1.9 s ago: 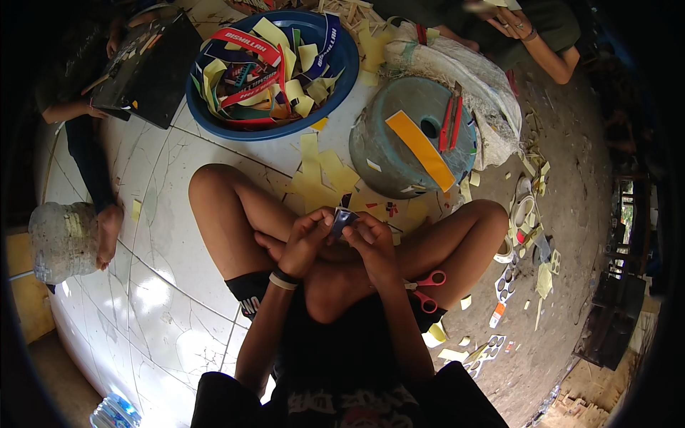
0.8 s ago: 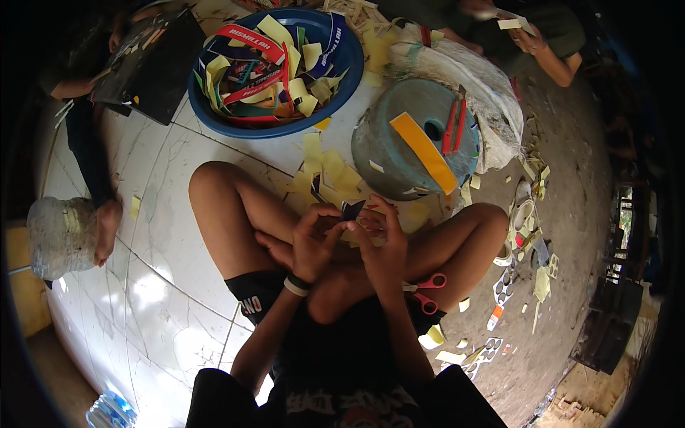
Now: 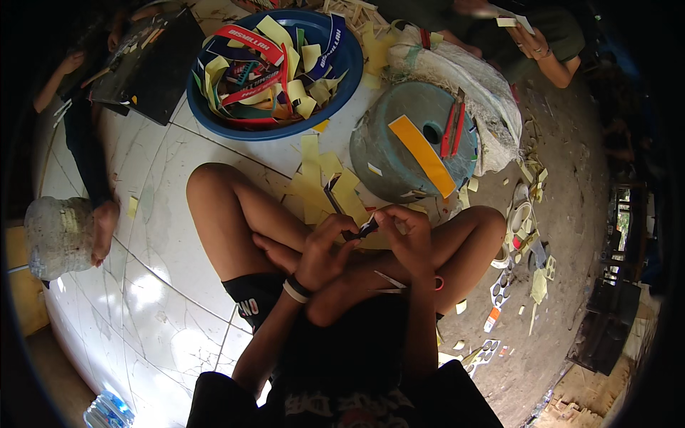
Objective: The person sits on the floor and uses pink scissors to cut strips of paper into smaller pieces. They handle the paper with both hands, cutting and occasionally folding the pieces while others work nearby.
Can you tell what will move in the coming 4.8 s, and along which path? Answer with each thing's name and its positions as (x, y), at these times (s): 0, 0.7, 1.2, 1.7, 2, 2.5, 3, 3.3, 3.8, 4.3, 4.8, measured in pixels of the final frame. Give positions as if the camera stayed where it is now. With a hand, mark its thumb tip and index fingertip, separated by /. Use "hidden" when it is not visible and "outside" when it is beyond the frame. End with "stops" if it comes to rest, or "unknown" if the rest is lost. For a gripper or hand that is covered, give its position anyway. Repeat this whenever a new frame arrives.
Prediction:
small wooden craft piece with dark blue sticker: (360, 227) (362, 222) (369, 220) (372, 223) (369, 223) (354, 222) (357, 224) (361, 222) (358, 219) (350, 215) (352, 217)
left hand: (354, 240)/(354, 229) (352, 239)/(347, 221) (354, 241)/(346, 214) (355, 241)/(357, 225) (352, 239)/(353, 224) (344, 232)/(344, 222) (344, 234)/(345, 225) (350, 240)/(353, 231) (352, 239)/(351, 229) (338, 229)/(340, 223) (340, 230)/(344, 225)
right hand: (375, 215)/(373, 216) (357, 235)/(385, 184) (356, 226)/(396, 186) (367, 221)/(403, 196) (361, 221)/(396, 196) (352, 230)/(366, 201) (352, 233)/(353, 224) (359, 234)/(363, 228) (358, 233)/(362, 224) (344, 236)/(351, 230) (350, 236)/(356, 230)

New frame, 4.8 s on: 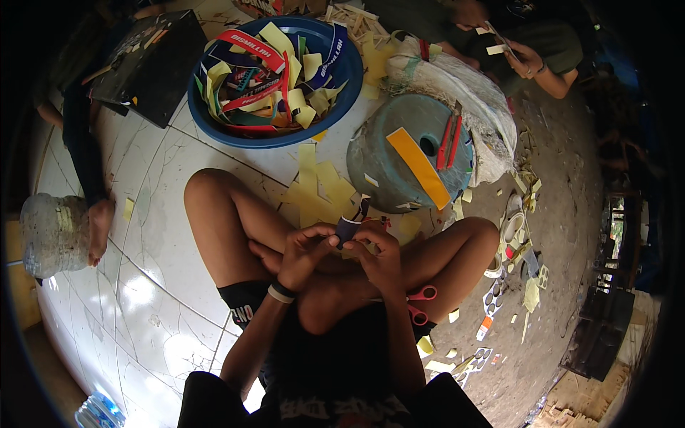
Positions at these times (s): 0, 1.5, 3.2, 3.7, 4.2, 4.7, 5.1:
small wooden craft piece with dark blue sticker: (348, 227) (343, 219) (336, 225) (334, 228) (340, 235) (339, 238) (336, 239)
left hand: (336, 239)/(340, 234) (333, 236)/(334, 232) (333, 236)/(332, 233) (331, 240)/(332, 236) (337, 246)/(339, 241) (327, 241)/(330, 240) (316, 235)/(323, 235)

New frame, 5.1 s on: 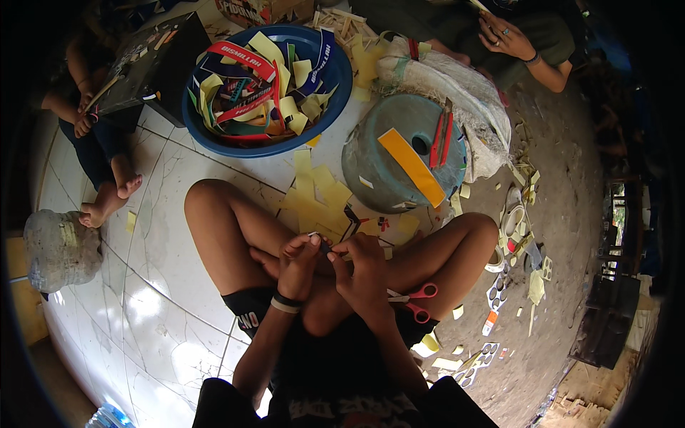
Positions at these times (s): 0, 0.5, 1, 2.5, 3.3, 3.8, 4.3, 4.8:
small wooden craft piece with dark blue sticker: (334, 242) (356, 240) (336, 240) (338, 244) (351, 248) (349, 249) (342, 254) (321, 270)
left hand: (315, 239)/(321, 239) (342, 253)/(340, 249) (316, 230)/(316, 236) (314, 233)/(324, 232) (335, 248)/(337, 248) (336, 247)/(336, 246) (331, 248)/(331, 248) (296, 264)/(302, 255)
right hand: (334, 255)/(340, 250) (360, 258)/(363, 254) (345, 253)/(352, 234) (347, 256)/(349, 239) (361, 258)/(361, 241) (356, 261)/(358, 244) (344, 265)/(343, 254) (336, 283)/(337, 263)

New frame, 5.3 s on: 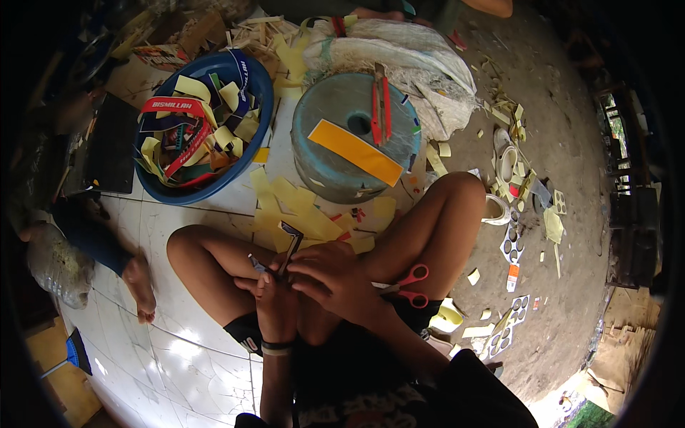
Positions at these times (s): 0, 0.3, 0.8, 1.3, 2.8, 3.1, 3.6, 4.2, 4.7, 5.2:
small wooden craft piece with dark blue sticker: (285, 255) (266, 250) (278, 254) (282, 257) (264, 264) (261, 256) (298, 271) (309, 281) stops
pink scissors: (405, 287) (405, 287) (405, 287) (405, 287) (400, 284) (405, 291) (349, 305) (342, 313) (339, 311) (337, 311)
orange sticker strip with pale yellow backing: (355, 151) (355, 151) (311, 162) (285, 127) (241, 138) stops
left hand: (266, 276)/(275, 263) (251, 265)/(260, 260) (257, 266)/(269, 265) (257, 258)/(270, 261) (228, 277)/(240, 280) (236, 275)/(248, 275) (300, 281)/(295, 267) (306, 294)/(300, 282) (311, 300)/(302, 288) (309, 299)/(300, 289)
right hand: (302, 280)/(298, 261) (367, 210)/(381, 170) (342, 200)/(337, 170) (308, 154)/(316, 137) (417, 293)/(413, 264) (417, 299)/(412, 274) (349, 336)/(346, 297) (343, 343)/(334, 308) (342, 343)/(328, 307) (336, 339)/(327, 307)

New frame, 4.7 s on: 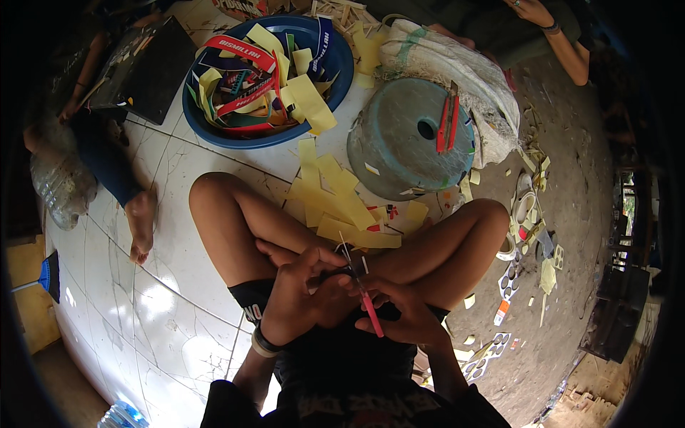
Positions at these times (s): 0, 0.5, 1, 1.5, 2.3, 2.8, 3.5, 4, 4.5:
small wooden craft piece with dark blue sticker: (348, 264) (343, 263) (326, 248) (299, 238) (283, 237) (296, 227) (296, 228) (295, 223) (291, 218)
pink scissors: (365, 296) (362, 296) (377, 276) (464, 271) stops
pale yellow backing paper strip: (360, 235) (360, 235) (360, 235) (360, 235) (360, 235) (340, 177) (343, 168) stops
left hand: (342, 279)/(337, 265) (338, 278)/(333, 265) (329, 264)/(325, 250) (271, 241)/(278, 246) (241, 242)/(250, 240) (252, 233)/(258, 230) (256, 231)/(261, 227) (251, 229)/(256, 225) (244, 229)/(249, 223)
right hand: (358, 329)/(353, 291) (352, 324)/(352, 290) (368, 300)/(378, 259) (458, 296)/(477, 257) (336, 235)/(341, 197) (358, 212)/(359, 188) (345, 240)/(353, 214) (347, 222)/(354, 195) (331, 232)/(328, 213)

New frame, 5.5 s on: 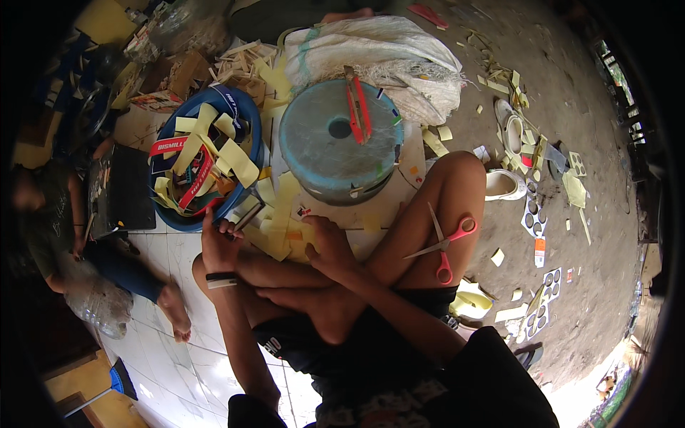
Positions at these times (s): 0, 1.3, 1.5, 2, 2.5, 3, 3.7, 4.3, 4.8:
small wooden craft piece with dark blue sticker: (248, 214) (234, 287) (225, 289) (221, 284) (221, 283) (228, 281) (236, 281) stops
blue plastic basin of sticker scraps: (207, 158) (207, 158) (207, 158) (207, 158) (207, 158) (179, 187) (205, 188) stops
bunch of blue, red and yellow sticker scraps: hidden hidden hidden hidden hidden hidden (221, 187) (218, 195) (203, 143)
left hand: (205, 211)/(215, 214) (200, 292)/(201, 278) (199, 300)/(197, 285) (197, 297)/(195, 282) (198, 297)/(195, 281) (203, 296)/(200, 280) (214, 290)/(215, 283) stops
right hand: (311, 245)/(306, 220) (272, 200)/(266, 178) (257, 152)/(256, 145) (263, 141)/(264, 144) (262, 179)/(276, 162) (236, 190)/(244, 195) (233, 188)/(228, 179) (213, 192)/(211, 185) (205, 122)/(200, 109)

